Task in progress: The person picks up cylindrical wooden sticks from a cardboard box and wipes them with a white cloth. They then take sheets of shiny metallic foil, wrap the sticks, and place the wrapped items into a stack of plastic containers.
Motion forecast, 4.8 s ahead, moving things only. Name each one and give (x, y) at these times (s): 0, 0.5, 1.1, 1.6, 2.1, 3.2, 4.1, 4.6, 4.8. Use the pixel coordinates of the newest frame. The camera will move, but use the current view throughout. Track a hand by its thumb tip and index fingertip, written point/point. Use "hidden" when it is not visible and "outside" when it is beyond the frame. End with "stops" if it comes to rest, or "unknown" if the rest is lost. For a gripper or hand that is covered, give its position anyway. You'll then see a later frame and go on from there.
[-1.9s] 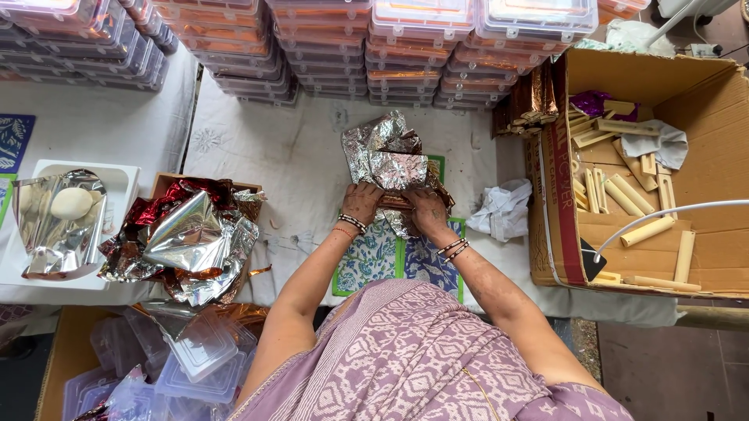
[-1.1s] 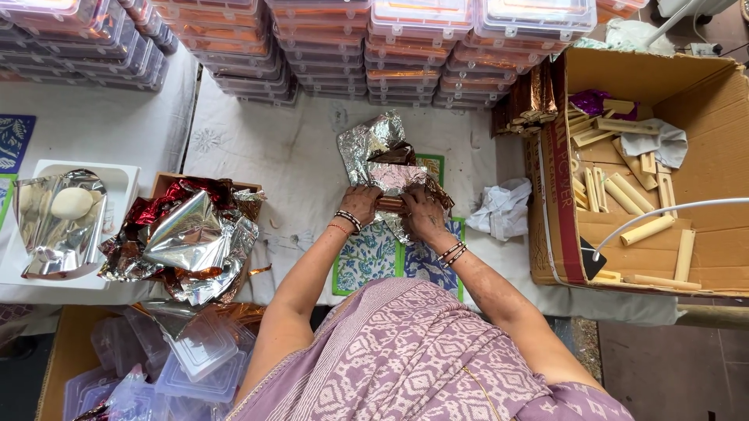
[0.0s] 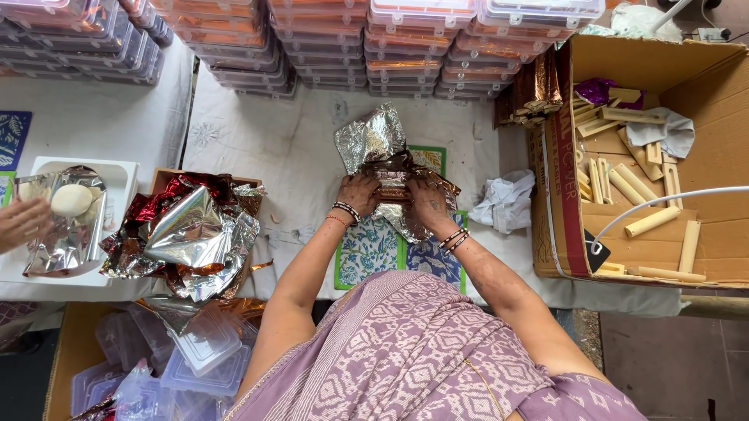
copper foil-wrapped stick: (393, 189) (393, 191) (393, 191) (394, 190) (400, 179) (398, 180) (393, 181) (511, 147) (568, 124)
left hand: (374, 200)/(378, 184) (373, 198)/(378, 181) (372, 197)/(376, 181) (377, 196)/(377, 179) (382, 186)/(383, 162) (382, 167)/(380, 160) (371, 152)/(364, 149) (338, 144)/(336, 141) (351, 177)/(352, 174)
right hand: (417, 198)/(409, 182) (403, 198)/(408, 186) (404, 200)/(408, 186) (413, 203)/(409, 183) (427, 182)/(420, 178) (426, 199)/(419, 177) (414, 212)/(413, 183) (527, 181)/(533, 160) (567, 158)/(581, 141)

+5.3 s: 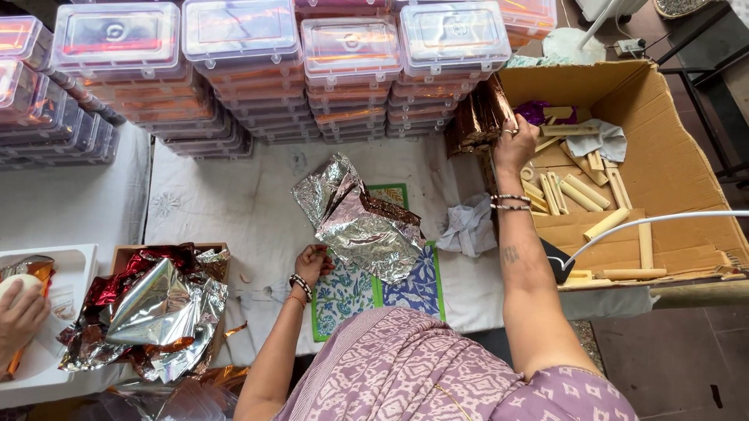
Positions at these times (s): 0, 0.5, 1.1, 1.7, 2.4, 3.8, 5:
copper foil-wrapped stick: (501, 108) (491, 100) (483, 102) stops
left hand: (323, 253)/(327, 247) (324, 256)/(328, 247) (323, 257)/(328, 247) (322, 252)/(326, 246) (312, 249)/(311, 246) (380, 271)/(364, 255) (385, 270)/(371, 254)
right hand: (511, 119)/(518, 115) (492, 107)/(505, 104) (443, 186)/(445, 187) (429, 264)/(438, 245) (457, 314)/(448, 299) (523, 191)/(521, 187) (542, 148)/(539, 134)

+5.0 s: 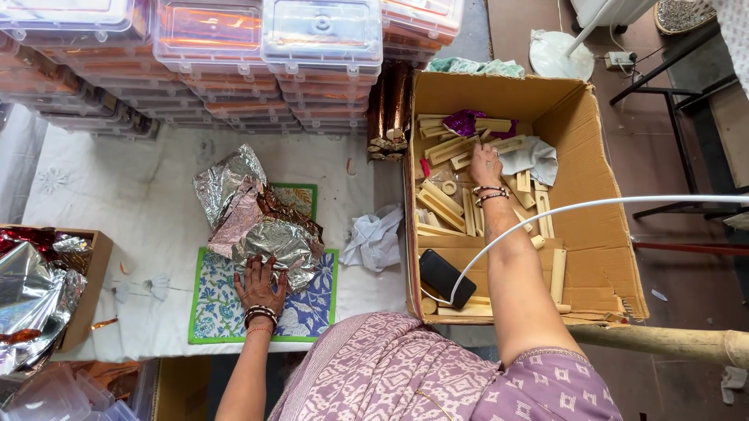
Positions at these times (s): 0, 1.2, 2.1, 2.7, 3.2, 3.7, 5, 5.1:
pair of pale wooden sticks: hidden hidden hidden (467, 154) (469, 158) (467, 169) (285, 300) (282, 279)
right hand: (477, 161)/(477, 145) (418, 171)/(425, 156) (492, 195)/(505, 186) (478, 171)/(475, 157) (463, 176)/(461, 162) (462, 172)/(469, 162) (279, 310)/(284, 294) (280, 285)/(282, 269)

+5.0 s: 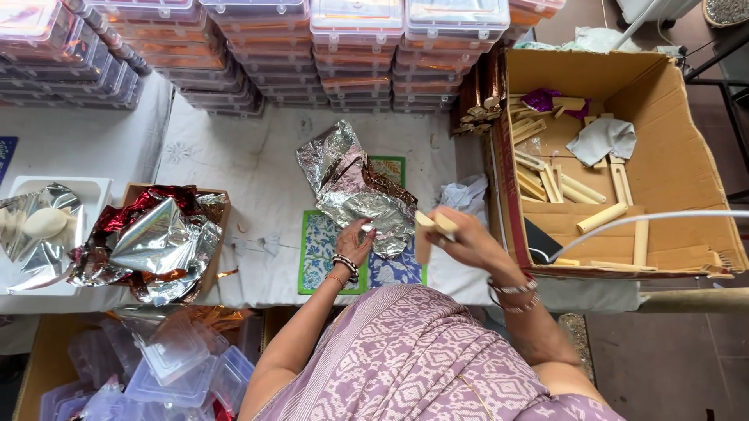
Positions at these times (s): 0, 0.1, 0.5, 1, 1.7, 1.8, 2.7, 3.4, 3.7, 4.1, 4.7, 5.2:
white wiping cloth: (465, 196) (465, 196) (465, 196) (465, 196) (463, 199) (463, 200) (407, 213) (409, 219) (415, 204) (381, 205) (421, 185) (393, 218)
pair of pale wooden sticks: (431, 232) (413, 219) (388, 201) (385, 206) (361, 199) (362, 199) (402, 208) (395, 210) (385, 210) (406, 207) (392, 198) (384, 223)
left hand: (376, 231)/(370, 219) (383, 229)/(381, 215) (396, 230)/(390, 213) (396, 227)/(389, 212) (369, 218)/(364, 202) (367, 218)/(363, 198) (408, 235)/(405, 206) (382, 201)/(397, 203) (399, 223)/(399, 207) (409, 237)/(411, 218) (404, 210)/(398, 201) (381, 191)/(376, 183)
right hand: (426, 240)/(428, 226) (413, 224)/(412, 211) (383, 196)/(381, 194) (389, 200)/(392, 194) (459, 210)/(461, 199) (463, 204)/(464, 194) (407, 204)/(410, 191) (409, 203)/(410, 189) (413, 194)/(420, 181) (384, 216)/(390, 207) (443, 164)/(427, 169) (382, 210)/(381, 205)

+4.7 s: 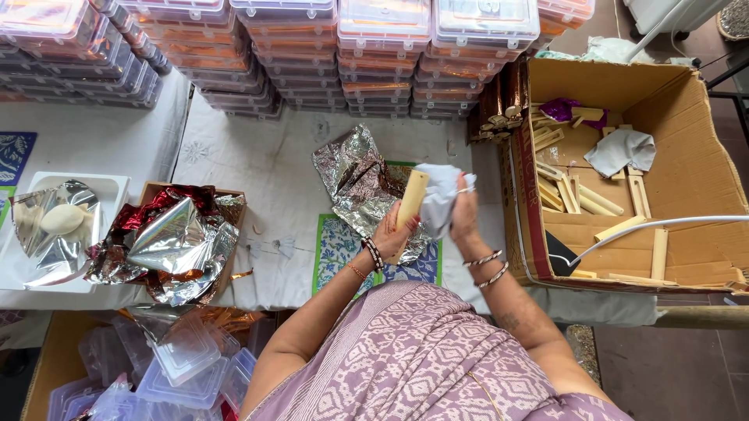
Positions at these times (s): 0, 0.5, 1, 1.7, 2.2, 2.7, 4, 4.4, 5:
white wiping cloth: (440, 196) (412, 229) (416, 249) (440, 188) (407, 203) (424, 192) (439, 218) (477, 181) (441, 191)
pair of pale wooden sticks: (410, 208) (401, 234) (394, 234) (417, 215) (421, 211) (419, 200) (412, 234) (420, 214) (434, 206)
left hand: (422, 221)/(415, 212) (398, 201)/(393, 193) (403, 211)/(388, 210) (412, 242)/(403, 224) (410, 243)/(408, 223) (422, 240)/(415, 218) (404, 247)/(393, 227) (412, 245)/(400, 233) (424, 244)/(417, 236)
right hand: (463, 176)/(446, 180) (401, 220)/(399, 216) (405, 271)/(403, 244) (432, 193)/(437, 186) (401, 215)/(408, 207) (433, 191)/(421, 189) (426, 242)/(427, 225) (464, 182)/(468, 185) (438, 183)/(437, 183)

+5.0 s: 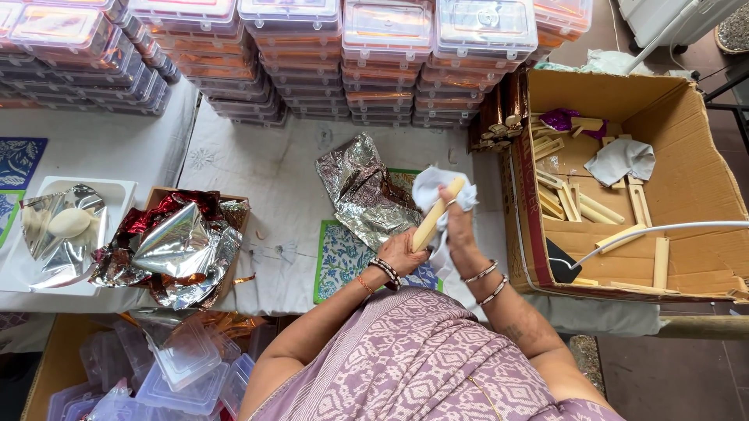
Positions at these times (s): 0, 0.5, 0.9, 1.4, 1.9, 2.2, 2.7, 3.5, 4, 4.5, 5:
white wiping cloth: (444, 199) (425, 207) (445, 195) (415, 222) (423, 245) (424, 260) (460, 221) (430, 218) (488, 215) stops
pair of pale wooden sticks: (437, 214) (421, 214) (427, 228) (429, 204) (413, 248) (402, 238) (422, 230) (420, 233) (406, 210) (410, 219) (402, 211)
left hand: (427, 252)/(420, 244) (418, 253)/(414, 247) (423, 261)/(415, 247) (428, 250)/(416, 237) (418, 215)/(413, 199) (407, 209)/(394, 210) (418, 256)/(411, 227) (417, 263)/(413, 241) (393, 237)/(387, 223) (389, 225)/(390, 220) (385, 225)/(381, 215)
right hand: (441, 191)/(440, 192) (434, 227)/(437, 208) (440, 196)/(444, 198) (420, 215)/(420, 207) (403, 252)/(403, 237) (408, 274)/(407, 249) (442, 220)/(446, 216) (414, 221)/(425, 215) (445, 211)/(469, 176) (439, 210)/(439, 196) (482, 193)/(483, 193)

